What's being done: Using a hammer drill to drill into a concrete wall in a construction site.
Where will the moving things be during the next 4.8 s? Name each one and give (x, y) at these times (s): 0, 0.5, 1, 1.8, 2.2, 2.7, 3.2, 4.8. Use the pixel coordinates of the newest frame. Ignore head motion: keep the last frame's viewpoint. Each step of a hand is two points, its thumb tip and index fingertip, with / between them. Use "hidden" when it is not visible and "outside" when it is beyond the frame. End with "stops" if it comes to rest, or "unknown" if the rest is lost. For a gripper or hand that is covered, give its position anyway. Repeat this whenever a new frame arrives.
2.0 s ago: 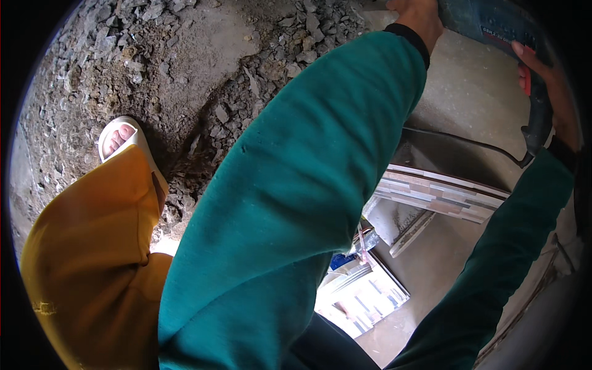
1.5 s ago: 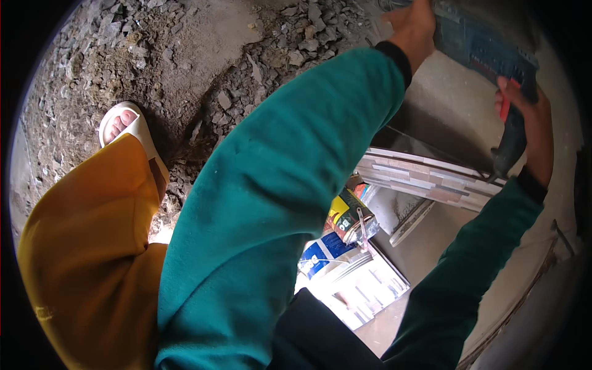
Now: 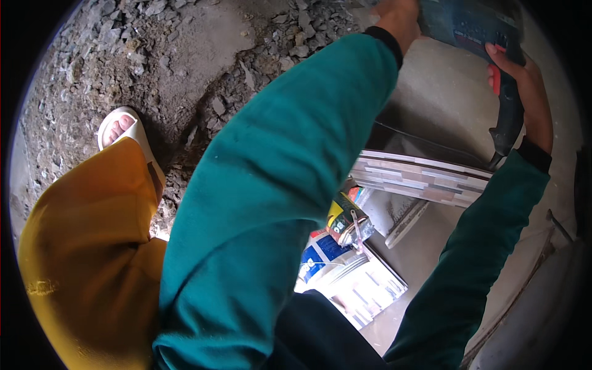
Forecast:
blue-grey corded hammer drill: (462, 20) (466, 17) (470, 27) (357, 136) (406, 140) (415, 126) (328, 160) (390, 174)
left hand: outside/(405, 4) outside/(409, 6) outside/(394, 19) (335, 76)/(352, 87) (409, 88)/(378, 93) (410, 90)/(380, 85) (343, 98)/(337, 105) (400, 108)/(399, 124)
right hand: (483, 50)/(488, 56) (489, 36)/(496, 53) (489, 51)/(491, 59) (361, 215)/(391, 178) (401, 197)/(424, 181) (418, 168)/(419, 160) (333, 217)/(357, 194) (381, 230)/(407, 222)

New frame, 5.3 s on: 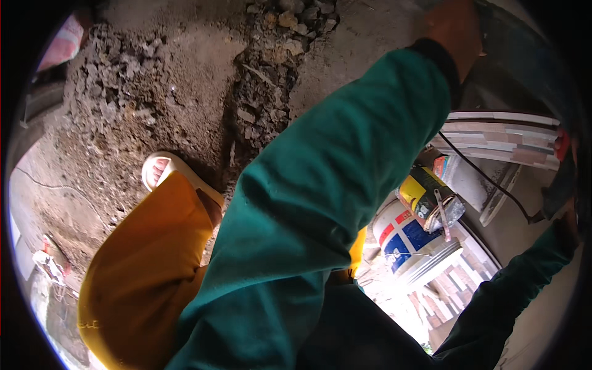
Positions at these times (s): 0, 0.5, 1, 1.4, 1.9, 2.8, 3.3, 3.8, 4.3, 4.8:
blue-grey corded hammer drill: (520, 60) hidden hidden (502, 5) hidden (414, 103) (466, 80) outside (476, 0) (484, 28)
left hand: outside/(476, 17) outside outside outside outside (386, 38)/(389, 46) outside/(413, 11) outside outside outside

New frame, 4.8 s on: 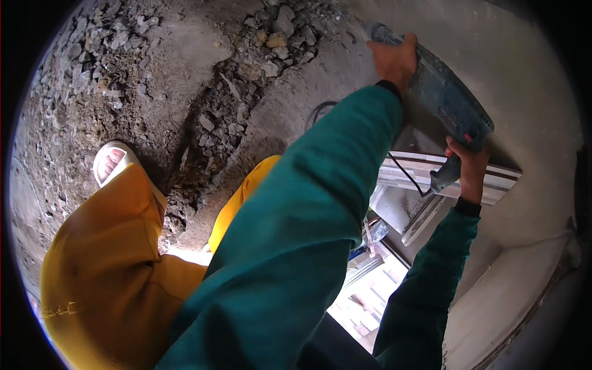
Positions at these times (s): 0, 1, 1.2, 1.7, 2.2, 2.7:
blue-grey corded hammer drill: (442, 92) (435, 96) (434, 97) (434, 97) (411, 73) (416, 152)
left hand: (412, 38)/(371, 43) (409, 46)/(370, 48) (409, 46)/(370, 49) (409, 47)/(369, 49) (358, 14)/(374, 25) (366, 66)/(383, 75)
right hand: (448, 138)/(455, 133) (441, 141)/(451, 133) (439, 141)/(448, 133) (438, 140)/(447, 133) (429, 141)/(453, 105) (419, 247)/(460, 219)

